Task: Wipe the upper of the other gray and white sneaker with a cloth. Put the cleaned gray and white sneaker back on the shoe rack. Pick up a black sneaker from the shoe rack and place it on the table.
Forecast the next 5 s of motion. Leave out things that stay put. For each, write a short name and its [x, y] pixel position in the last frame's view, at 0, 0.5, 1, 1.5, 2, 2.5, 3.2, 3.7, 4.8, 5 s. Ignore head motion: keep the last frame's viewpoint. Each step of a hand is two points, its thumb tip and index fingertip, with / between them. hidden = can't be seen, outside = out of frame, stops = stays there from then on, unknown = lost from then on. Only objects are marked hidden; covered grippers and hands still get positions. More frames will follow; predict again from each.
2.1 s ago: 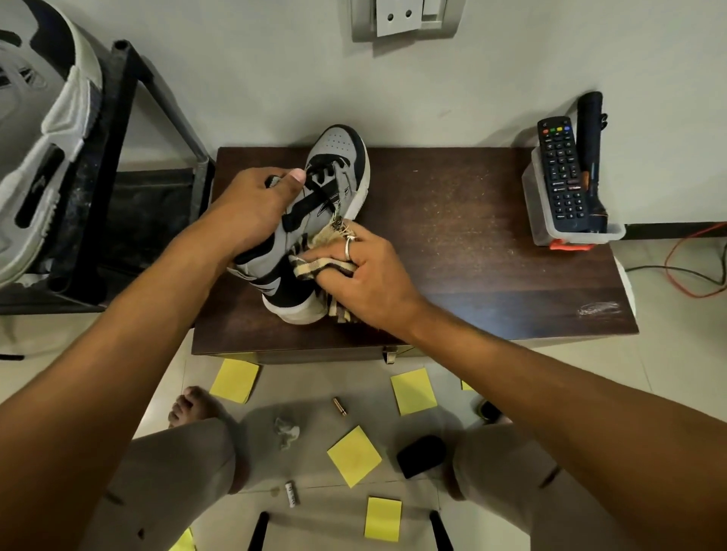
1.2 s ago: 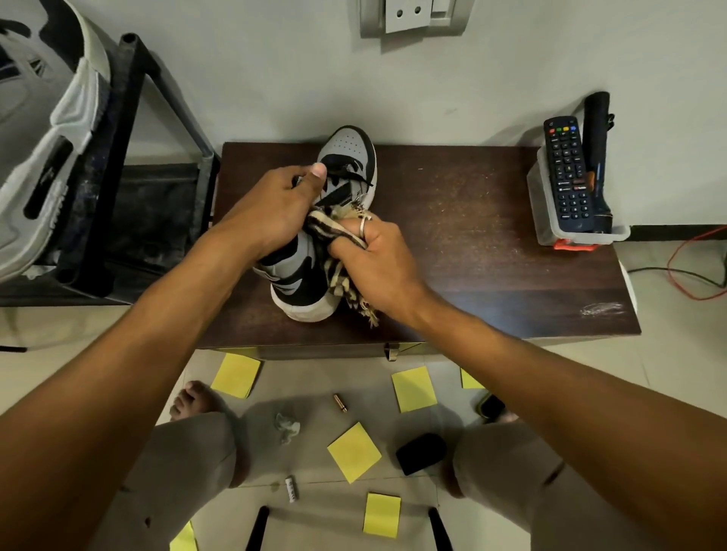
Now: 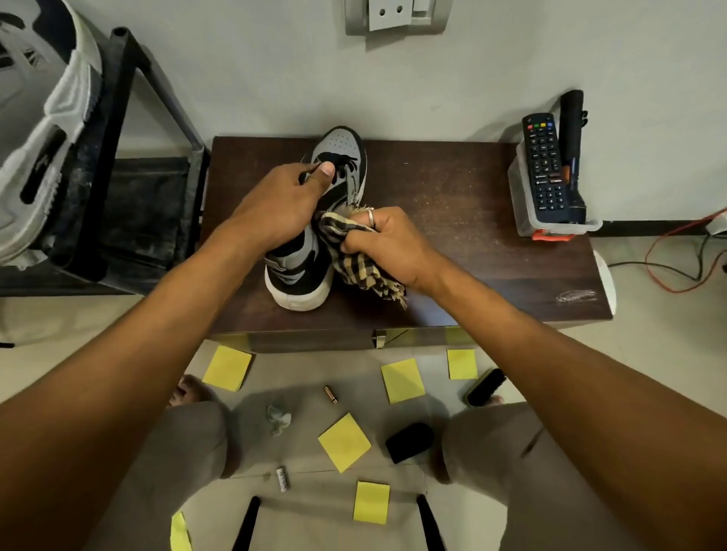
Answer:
gray and white sneaker: [316, 220] [313, 205] [320, 247] [181, 297] hidden outside outside outside stops
beige and black checkered cloth: [354, 252] [370, 283] [384, 300] [296, 470] hidden outside outside outside hidden hidden
left hand: [332, 160]/[329, 172] [340, 263]/[269, 221] [313, 277]/[277, 248] [57, 432]/outside unknown
right hand: [345, 246]/[352, 255] [374, 254]/[360, 252] [392, 270]/[376, 262] [201, 410]/[225, 366] unknown

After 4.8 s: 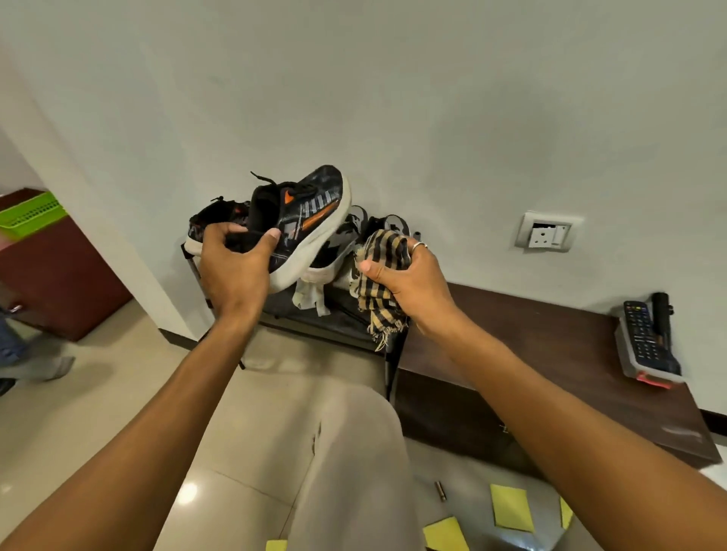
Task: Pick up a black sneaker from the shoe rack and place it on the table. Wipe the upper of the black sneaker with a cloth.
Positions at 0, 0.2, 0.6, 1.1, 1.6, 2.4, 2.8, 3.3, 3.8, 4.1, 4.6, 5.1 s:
beige and black checkered cloth: [381, 284] [428, 288] [534, 328] [527, 377] [505, 340] [495, 353] [497, 347] [497, 344] [491, 353] [507, 345] [508, 356] [504, 375]
black sneaker with orange stripe: [293, 227] [348, 242] [450, 291] [489, 358] [465, 344] [467, 354] [467, 353] [469, 353] [469, 352] [471, 352] stops
left hand: [273, 228]/[244, 230] [331, 252]/[302, 254] [467, 294]/[438, 292] [501, 363]/[486, 356] [501, 321]/[473, 316] [479, 329]/[467, 319] stops
right hand: [355, 259]/[379, 241] [416, 264]/[429, 248] [526, 316]/[535, 295] [525, 373]/[520, 360] [506, 360]/[500, 334] [497, 361]/[490, 360] [500, 351]/[491, 345] [500, 349]/[490, 345] [498, 358]/[490, 360] [507, 347]/[500, 344] [503, 358]/[501, 354] [499, 366]/[499, 368]

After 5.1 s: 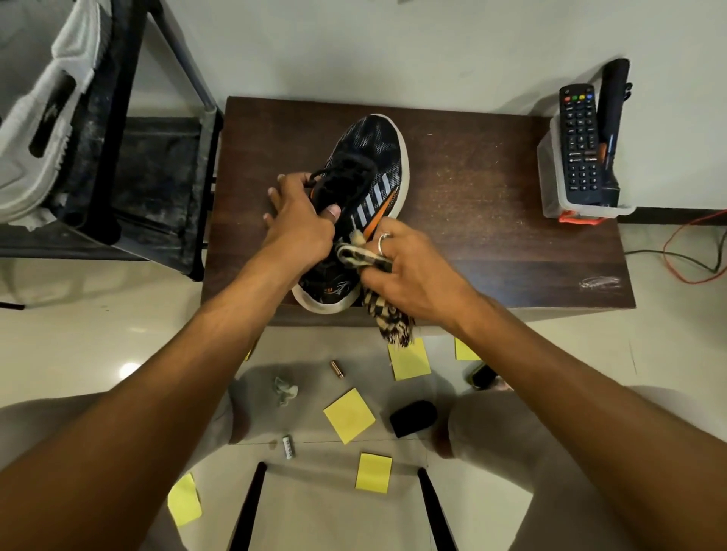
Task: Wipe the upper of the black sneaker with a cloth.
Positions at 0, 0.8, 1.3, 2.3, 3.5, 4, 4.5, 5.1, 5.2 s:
beige and black checkered cloth: [373, 278] [370, 278] [395, 206] [388, 194] [405, 193] [384, 230] [374, 249] [390, 223] [400, 211]
left hand: [331, 203]/[312, 177] [333, 205]/[316, 180] [354, 199]/[324, 136] [374, 259]/[340, 163] [350, 268]/[346, 171] [351, 253]/[343, 173] [352, 252]/[342, 172] [353, 257]/[342, 172] [353, 265]/[345, 173]
right hand: [364, 266]/[365, 268] [357, 265]/[363, 275] [393, 207]/[385, 185] [407, 198]/[375, 188] [401, 191]/[385, 175] [373, 217]/[367, 215] [372, 228]/[359, 220] [385, 206]/[378, 193] [397, 191]/[393, 176]

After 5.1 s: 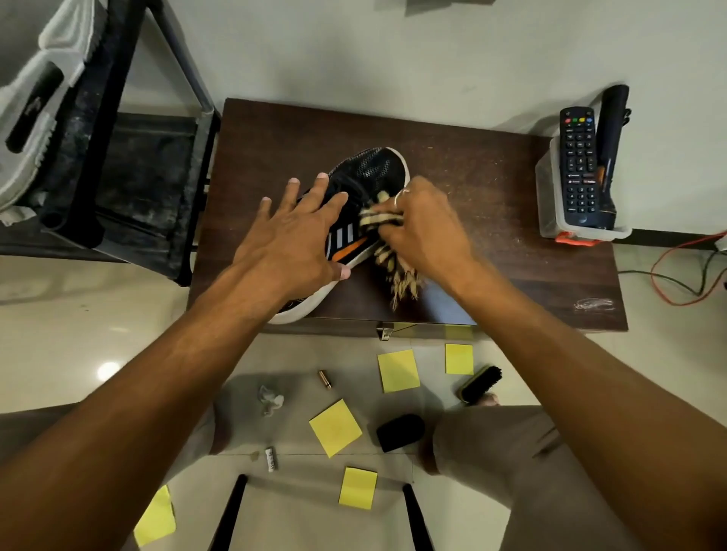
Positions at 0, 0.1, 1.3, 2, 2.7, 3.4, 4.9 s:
beige and black checkered cloth: [389, 236] [399, 225] [345, 265] [356, 265] [371, 222] [394, 211] [348, 233]
black sneaker with orange stripe: [341, 231] [340, 232] [338, 231] [339, 231] [338, 235] [339, 235] [298, 222]
left hand: [349, 270]/[342, 183] [349, 278]/[344, 184] [334, 294]/[339, 188] [336, 296]/[339, 189] [334, 298]/[339, 188] [326, 289]/[340, 186] [324, 243]/[326, 196]
right hand: [384, 219]/[377, 205] [397, 205]/[393, 189] [366, 265]/[332, 260] [364, 259]/[334, 248] [392, 222]/[368, 209] [408, 206]/[387, 190] [370, 235]/[359, 227]

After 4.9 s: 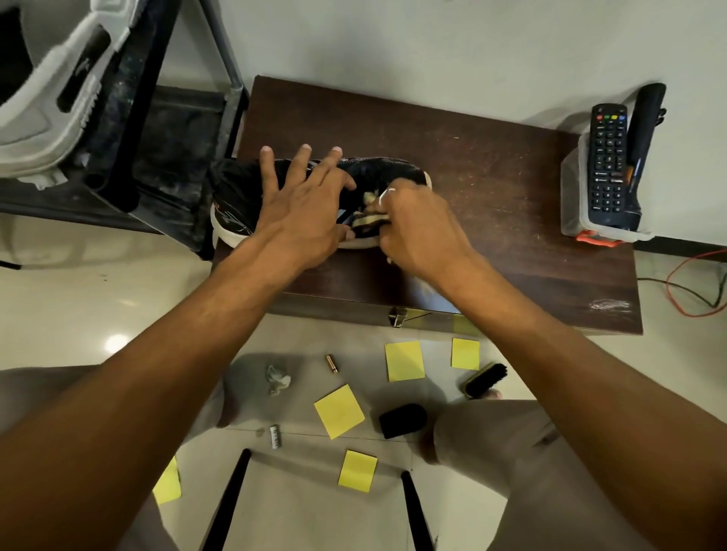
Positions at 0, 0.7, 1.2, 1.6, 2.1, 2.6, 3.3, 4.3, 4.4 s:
beige and black checkered cloth: [370, 216] [373, 250] [429, 187] [390, 222] [385, 222] [393, 233] [385, 238] [417, 236] [419, 237]
left hand: [346, 225]/[351, 178] [340, 223]/[349, 176] [298, 216]/[347, 196] [352, 257]/[348, 216] stops
right hand: [393, 219]/[382, 210] [376, 232]/[369, 231] [442, 193]/[411, 183] [414, 220]/[372, 215] [411, 220]/[369, 217] [418, 228]/[383, 227] [390, 229]/[376, 222] [392, 228]/[368, 221] [404, 219]/[377, 213]

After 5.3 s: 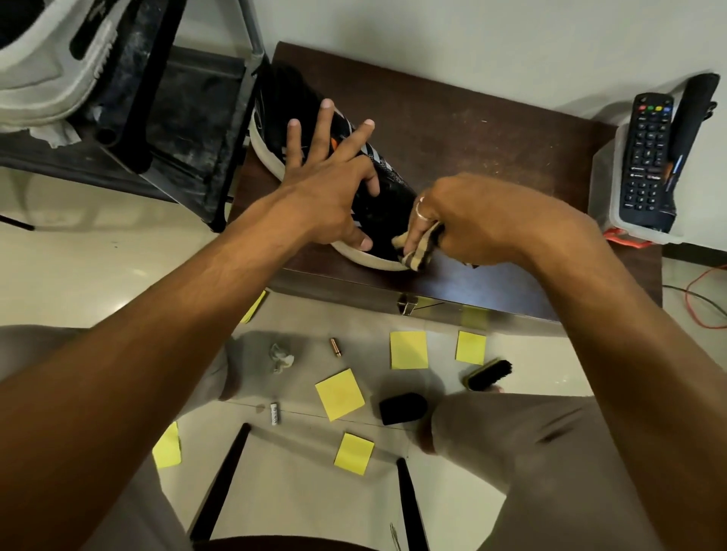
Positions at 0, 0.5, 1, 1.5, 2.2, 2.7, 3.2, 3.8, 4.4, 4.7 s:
beige and black checkered cloth: [419, 248] [421, 266] [422, 262] [405, 259] [451, 222] [446, 263] [420, 266] [405, 298] [415, 254] [422, 227]
black sneaker with orange stripe: [334, 174] [335, 173] [337, 174] [336, 175] [348, 174] [356, 167] [357, 160] [360, 161] [360, 162] [366, 164]
left hand: [365, 245]/[367, 201] [364, 248]/[368, 202] [363, 249]/[369, 202] [362, 249]/[370, 201] [351, 243]/[372, 203] [343, 225]/[375, 179] [381, 220]/[395, 168] [384, 220]/[396, 167] [381, 224]/[397, 166] [385, 181]/[327, 138]
right hand: [438, 237]/[401, 254] [422, 260]/[392, 277] [427, 254]/[397, 273] [423, 247]/[389, 268] [425, 213]/[405, 196] [415, 249]/[401, 240] [413, 244]/[396, 228] [407, 285]/[389, 263] [416, 225]/[405, 204] [420, 197]/[412, 183]

